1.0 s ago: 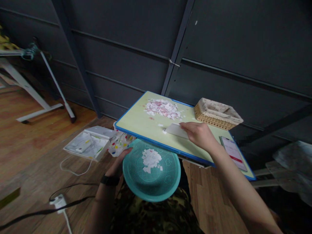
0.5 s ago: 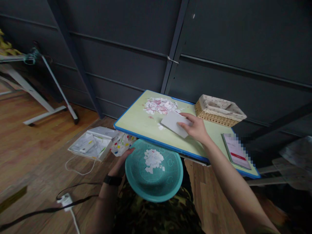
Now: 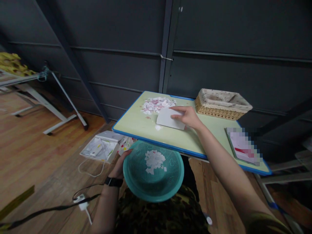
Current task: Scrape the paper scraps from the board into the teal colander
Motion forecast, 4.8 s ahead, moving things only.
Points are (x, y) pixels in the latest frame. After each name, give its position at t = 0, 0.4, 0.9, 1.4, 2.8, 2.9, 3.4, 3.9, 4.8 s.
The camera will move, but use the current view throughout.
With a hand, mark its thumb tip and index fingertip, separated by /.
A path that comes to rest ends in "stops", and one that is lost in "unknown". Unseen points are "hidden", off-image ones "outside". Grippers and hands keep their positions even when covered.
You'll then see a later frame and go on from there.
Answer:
white plastic scraper: (171, 118) (173, 121) (173, 123) (174, 124) (172, 130) (172, 132) (170, 125) (167, 127) (171, 115)
white paper scrap: (158, 127) (158, 127) (158, 130) (159, 135) (157, 143) hidden hidden hidden hidden
right hand: (172, 117)/(168, 110) (173, 118)/(170, 111) (172, 121)/(169, 114) (173, 122)/(170, 115) (172, 129)/(169, 122) (172, 129)/(170, 122) (171, 124)/(170, 117) (168, 126)/(167, 119) (174, 112)/(173, 107)

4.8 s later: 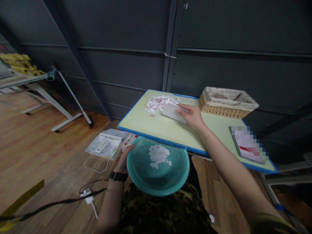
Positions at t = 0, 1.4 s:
white plastic scraper: (175, 113) (168, 123)
right hand: (178, 110)/(177, 105) (174, 124)/(165, 123)

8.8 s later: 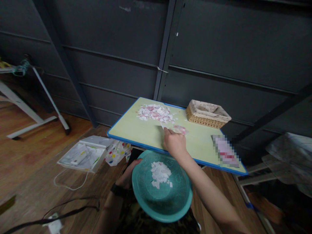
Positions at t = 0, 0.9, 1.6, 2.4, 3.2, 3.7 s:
teal plastic colander: (162, 185) (160, 184) (159, 182) (158, 181) stops
white plastic scraper: (167, 131) (188, 123) (187, 124) (173, 117) (171, 121) (173, 122)
left hand: (144, 160)/(145, 164) (142, 158)/(141, 162) (140, 158)/(144, 159) (138, 157)/(141, 160) unknown
right hand: (167, 137)/(163, 130) (190, 123)/(189, 120) (190, 123)/(189, 121) (177, 109)/(176, 108) (173, 112)/(171, 112) (176, 114)/(174, 114)

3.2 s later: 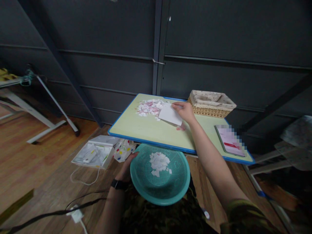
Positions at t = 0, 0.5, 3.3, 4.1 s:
white plastic scraper: (171, 114) (174, 116) (171, 123) (175, 127)
white paper scrap: (157, 118) (157, 118) (158, 132) (162, 139)
right hand: (173, 106)/(171, 105) (175, 108)/(174, 107) (169, 119)/(169, 118) (172, 122)/(170, 120)

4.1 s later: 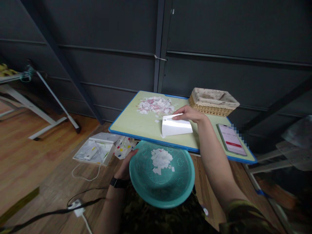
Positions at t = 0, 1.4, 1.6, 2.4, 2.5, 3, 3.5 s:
white plastic scraper: (176, 125) (178, 126) (176, 129) (172, 115) (173, 117) (174, 119) (175, 119)
white paper scrap: (163, 136) (164, 140) (164, 143) hidden hidden hidden hidden
small white paper scrap: (157, 121) (157, 121) (157, 121) (157, 123) (156, 123) (158, 126) (160, 130)
right hand: (173, 120)/(171, 118) (173, 122)/(171, 120) (173, 124)/(170, 123) (172, 109)/(171, 109) (172, 110)/(171, 110) (172, 113)/(171, 113) (172, 113)/(172, 113)

